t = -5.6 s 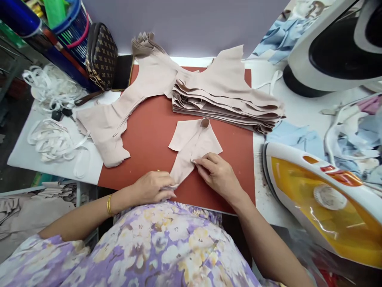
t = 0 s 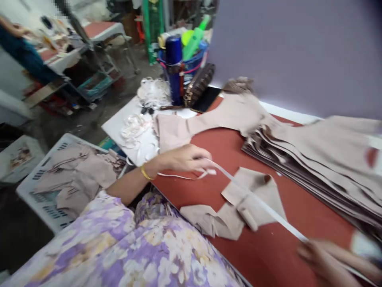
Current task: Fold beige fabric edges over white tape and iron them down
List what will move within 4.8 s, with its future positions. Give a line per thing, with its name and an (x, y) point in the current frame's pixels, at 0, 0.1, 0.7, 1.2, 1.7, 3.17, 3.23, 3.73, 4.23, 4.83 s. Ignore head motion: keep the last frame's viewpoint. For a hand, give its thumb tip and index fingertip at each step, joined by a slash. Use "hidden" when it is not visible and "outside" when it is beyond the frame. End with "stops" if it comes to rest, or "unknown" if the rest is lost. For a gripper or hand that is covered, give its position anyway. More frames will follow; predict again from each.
beige fabric piece: (245, 203) (245, 203) (260, 200) (257, 204) (252, 202) (252, 205) (252, 206) (250, 207) (250, 205) (250, 204)
long white tape strip: (224, 172) (204, 167) (204, 168) (204, 165) (202, 167) (199, 168) stops
left hand: (212, 166)/(206, 173) (197, 154)/(190, 160) (261, 212)/(259, 211) (259, 203)/(254, 203) (244, 206)/(244, 209) (240, 226)/(237, 227) (241, 226)/(238, 227) (229, 210)/(227, 212) (224, 209)/(221, 211) (225, 213)/(222, 211)

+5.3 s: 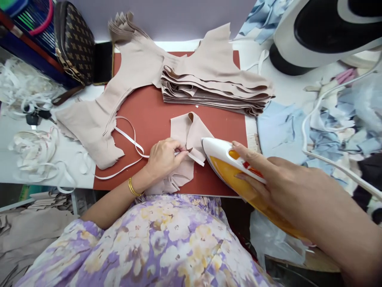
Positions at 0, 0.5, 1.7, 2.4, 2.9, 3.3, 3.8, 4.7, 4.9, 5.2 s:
yellow and white iron: (251, 177) (235, 192) (223, 183) (208, 181) (192, 191) (183, 192) (203, 184) (296, 172) (324, 168) (324, 168)
left hand: (185, 152)/(183, 153) (178, 153)/(177, 154) (171, 151)/(173, 153) (164, 146)/(164, 149) (161, 146)/(164, 150) (162, 155)/(164, 157) (130, 130)/(126, 121) (174, 143)/(170, 143) (175, 145)/(170, 152) (177, 150)/(173, 147)
right hand: (247, 174)/(233, 147) (251, 202)/(216, 172) (231, 185)/(203, 161) (218, 179)/(195, 158) (202, 174)/(187, 152) (196, 178)/(187, 155) (216, 169)/(193, 150) unknown

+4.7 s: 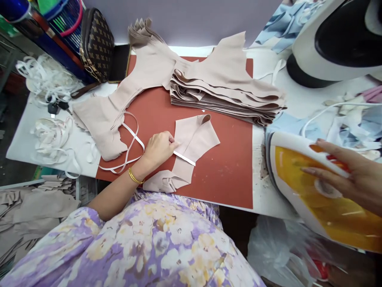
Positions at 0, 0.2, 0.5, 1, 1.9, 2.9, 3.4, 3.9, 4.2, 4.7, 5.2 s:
beige fabric piece: (190, 148) (192, 148) (191, 141) (189, 142) (196, 149) (178, 159) (187, 156) (191, 151) (188, 150) (193, 150) (194, 152)
yellow and white iron: (290, 181) (314, 180) stops
left hand: (177, 143)/(174, 144) (178, 146)/(172, 152) (179, 151)/(176, 148) (177, 149)/(176, 149) (185, 148)/(196, 151) (163, 161)/(161, 156) (179, 169)/(184, 162) (193, 177)/(190, 172) (188, 170)/(189, 168) (192, 158)/(185, 162) (188, 163)/(179, 170)

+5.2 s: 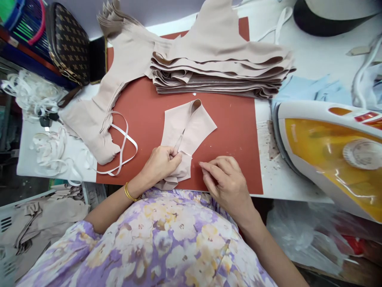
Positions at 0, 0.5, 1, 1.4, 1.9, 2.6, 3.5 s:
right hand: (206, 170)/(199, 165) (200, 171)/(194, 166) (197, 169)/(190, 161) (197, 168)/(190, 159) (189, 159)/(191, 160) (188, 154)/(193, 161) (190, 155)/(192, 162)

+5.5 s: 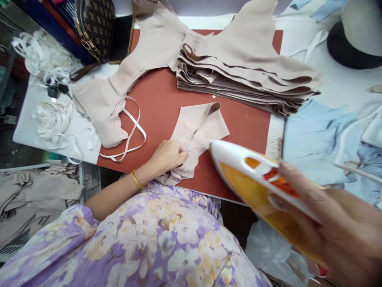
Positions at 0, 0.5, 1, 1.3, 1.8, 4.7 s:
beige fabric piece: (194, 142) (194, 139) (195, 138) (198, 132) (203, 125) (185, 141)
yellow and white iron: hidden (247, 190) (246, 191) (237, 186) (238, 180) (289, 191)
left hand: (186, 152)/(178, 161) (186, 152)/(177, 160) (182, 151)/(180, 160) (194, 164)/(194, 146) (199, 166)/(198, 153) (158, 158)/(159, 160)

